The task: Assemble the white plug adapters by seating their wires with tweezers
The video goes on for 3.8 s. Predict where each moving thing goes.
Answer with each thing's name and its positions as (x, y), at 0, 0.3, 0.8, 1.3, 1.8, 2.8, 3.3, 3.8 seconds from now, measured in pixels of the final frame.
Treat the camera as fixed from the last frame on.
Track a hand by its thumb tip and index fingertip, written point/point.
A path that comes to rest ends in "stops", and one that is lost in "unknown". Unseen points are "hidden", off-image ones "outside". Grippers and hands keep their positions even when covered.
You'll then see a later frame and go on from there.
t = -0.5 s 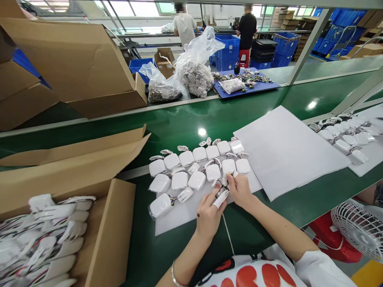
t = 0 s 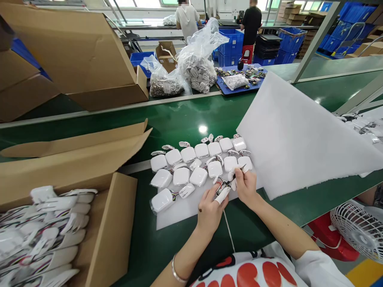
black tweezers: (239, 171) (232, 179) (239, 174) (233, 177) (235, 179) (236, 178) (243, 172) (249, 172)
white plug adapter with wires: (223, 190) (222, 190) (223, 189) (222, 190) (223, 190) (222, 190) (220, 190) (113, 205)
left hand: (225, 193)/(227, 189) (225, 193)/(227, 188) (225, 193)/(228, 188) (224, 193)/(227, 188) (224, 194)/(227, 189) (225, 194)/(226, 189) (224, 194)/(218, 182) (114, 216)/(102, 198)
right hand: (236, 170)/(237, 181) (230, 176)/(228, 182) (235, 174)/(231, 182) (231, 177)/(228, 185) (234, 180)/(228, 185) (235, 177)/(230, 186) (248, 169)/(240, 179) (251, 165)/(249, 165)

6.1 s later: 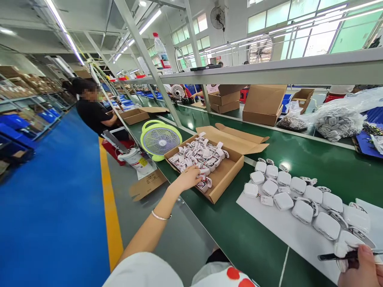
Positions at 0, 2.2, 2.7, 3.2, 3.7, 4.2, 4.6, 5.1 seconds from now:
black tweezers: (347, 256) hidden (360, 258) (356, 256) (356, 256) (349, 253) (343, 251) outside
left hand: (200, 176)/(200, 178) (224, 176)/(221, 173) (209, 178)/(206, 174) (197, 180)/(197, 182) (206, 177)/(199, 178) (207, 185)/(201, 177) (204, 171)/(198, 175) (296, 229)/(298, 227)

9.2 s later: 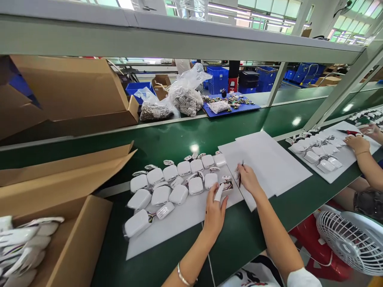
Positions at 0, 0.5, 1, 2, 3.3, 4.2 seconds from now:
black tweezers: (241, 174) (239, 174) (237, 178) (232, 182) hidden (238, 173)
white plug adapter with wires: (226, 184) (225, 186) (223, 188) (220, 188) stops
left hand: (226, 197)/(223, 183) (224, 196)/(223, 185) (224, 196)/(219, 185) (221, 195)/(219, 184) (221, 200)/(222, 198) (221, 196)/(224, 188)
right hand: (238, 164)/(237, 174) (239, 163)/(236, 172) (227, 174)/(230, 176) (223, 187)/(223, 187) unknown

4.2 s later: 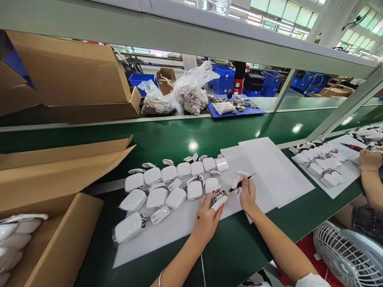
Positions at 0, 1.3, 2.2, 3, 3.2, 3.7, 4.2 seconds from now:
black tweezers: (242, 183) (233, 190) (228, 188) (226, 188) (228, 188) (236, 185) (226, 189)
left hand: (221, 205)/(225, 197) (222, 205)/(225, 201) (220, 206)/(224, 206) (221, 205)/(224, 205) (221, 205)/(225, 204) (222, 205)/(227, 200) (221, 206)/(224, 204)
right hand: (245, 177)/(235, 174) (232, 189)/(224, 193) (226, 186)/(224, 192) (228, 184)/(226, 187) (228, 185)/(227, 188) (236, 183)/(232, 187) (228, 182)/(227, 187)

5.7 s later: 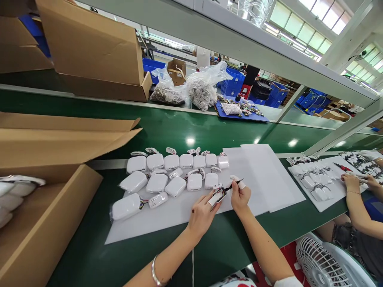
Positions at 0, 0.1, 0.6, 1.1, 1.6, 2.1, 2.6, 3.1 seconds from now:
right hand: (234, 183)/(229, 178) (232, 184)/(227, 179) (231, 185)/(228, 178) (232, 184)/(229, 178) (228, 183)/(223, 181) (237, 185)/(232, 181) (231, 180)/(228, 188) (238, 186)/(230, 186)

